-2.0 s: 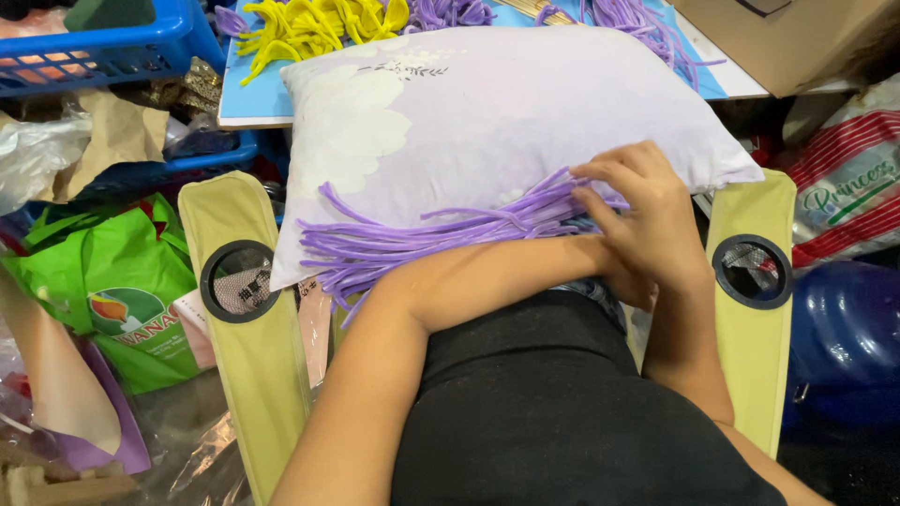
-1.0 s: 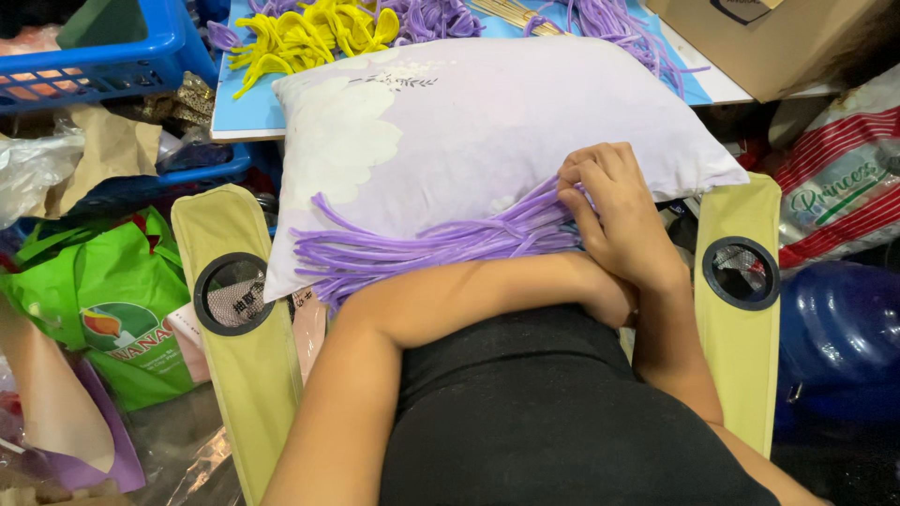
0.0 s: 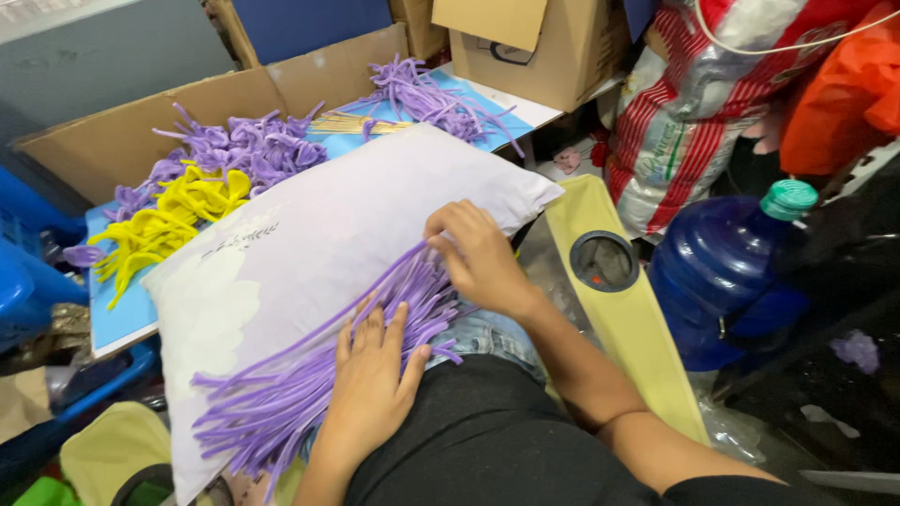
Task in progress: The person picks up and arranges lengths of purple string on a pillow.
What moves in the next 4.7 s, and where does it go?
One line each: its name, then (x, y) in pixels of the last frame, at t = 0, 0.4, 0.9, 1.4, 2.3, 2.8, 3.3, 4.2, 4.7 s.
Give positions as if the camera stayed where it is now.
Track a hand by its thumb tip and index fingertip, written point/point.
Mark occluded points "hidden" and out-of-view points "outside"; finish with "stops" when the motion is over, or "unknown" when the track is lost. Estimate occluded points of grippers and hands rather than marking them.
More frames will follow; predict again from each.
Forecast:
pair of purple pipe cleaners: (359, 302) (376, 282) (444, 126) (410, 279) (81, 323) outside outside (336, 347) (347, 350)
left hand: (425, 347)/(405, 303) (427, 345)/(410, 305) (350, 341)/(364, 330) (411, 308)/(411, 280) outside unknown
right hand: (430, 234)/(432, 243) (490, 193)/(485, 195) (643, 154)/(636, 156) (420, 272)/(412, 270) (326, 335)/(347, 363) (319, 429)/(337, 447) (324, 409)/(353, 418) (352, 343)/(358, 336) (353, 352)/(359, 348)

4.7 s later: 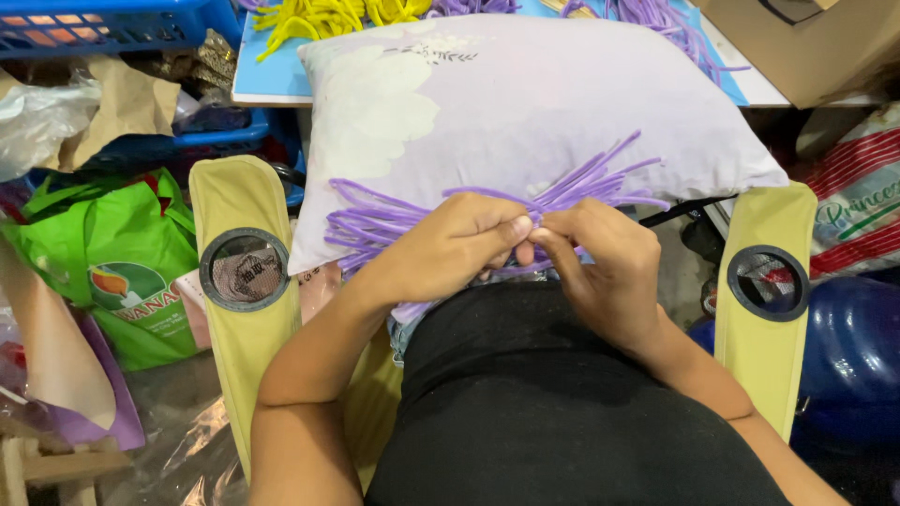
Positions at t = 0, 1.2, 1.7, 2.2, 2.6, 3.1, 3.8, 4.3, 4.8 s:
pair of purple pipe cleaners: (534, 222) (427, 246) (443, 290) (414, 264) (413, 239) (497, 210) (514, 238) (515, 236) (534, 220)
left hand: (524, 220)/(523, 266) (291, 175)/(341, 211) (415, 290)/(446, 325) (283, 250)/(324, 256) (306, 196)/(351, 201) (492, 202)/(501, 240) (506, 229)/(510, 290) (512, 197)/(516, 260) (525, 201)/(527, 256)
right hand: (533, 227)/(538, 227) (489, 279)/(472, 300) (472, 291)/(469, 288) (462, 281)/(503, 294) (498, 251)/(481, 258) (516, 224)/(513, 230) (497, 252)/(490, 226) (514, 220)/(514, 218) (533, 215)/(529, 225)

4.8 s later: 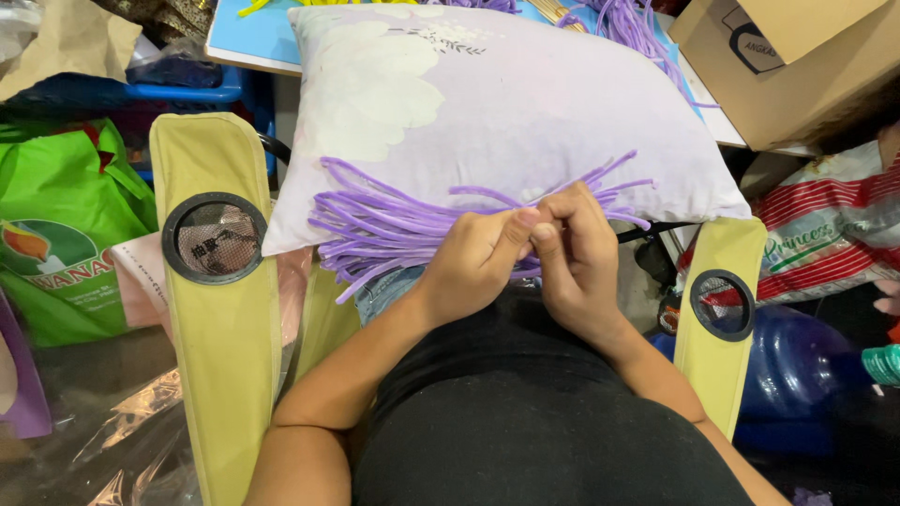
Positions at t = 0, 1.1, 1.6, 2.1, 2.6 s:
pair of purple pipe cleaners: (536, 225) (554, 233) (531, 202) (528, 200) (532, 190)
left hand: (529, 205)/(522, 261) (534, 254)/(537, 279) (543, 230)/(559, 226) (521, 208)/(536, 219) (465, 186)/(463, 185)
right hand: (538, 220)/(529, 230) (592, 215)/(568, 223) (539, 209)/(541, 205) (548, 207)/(555, 206) (537, 205)/(540, 205)

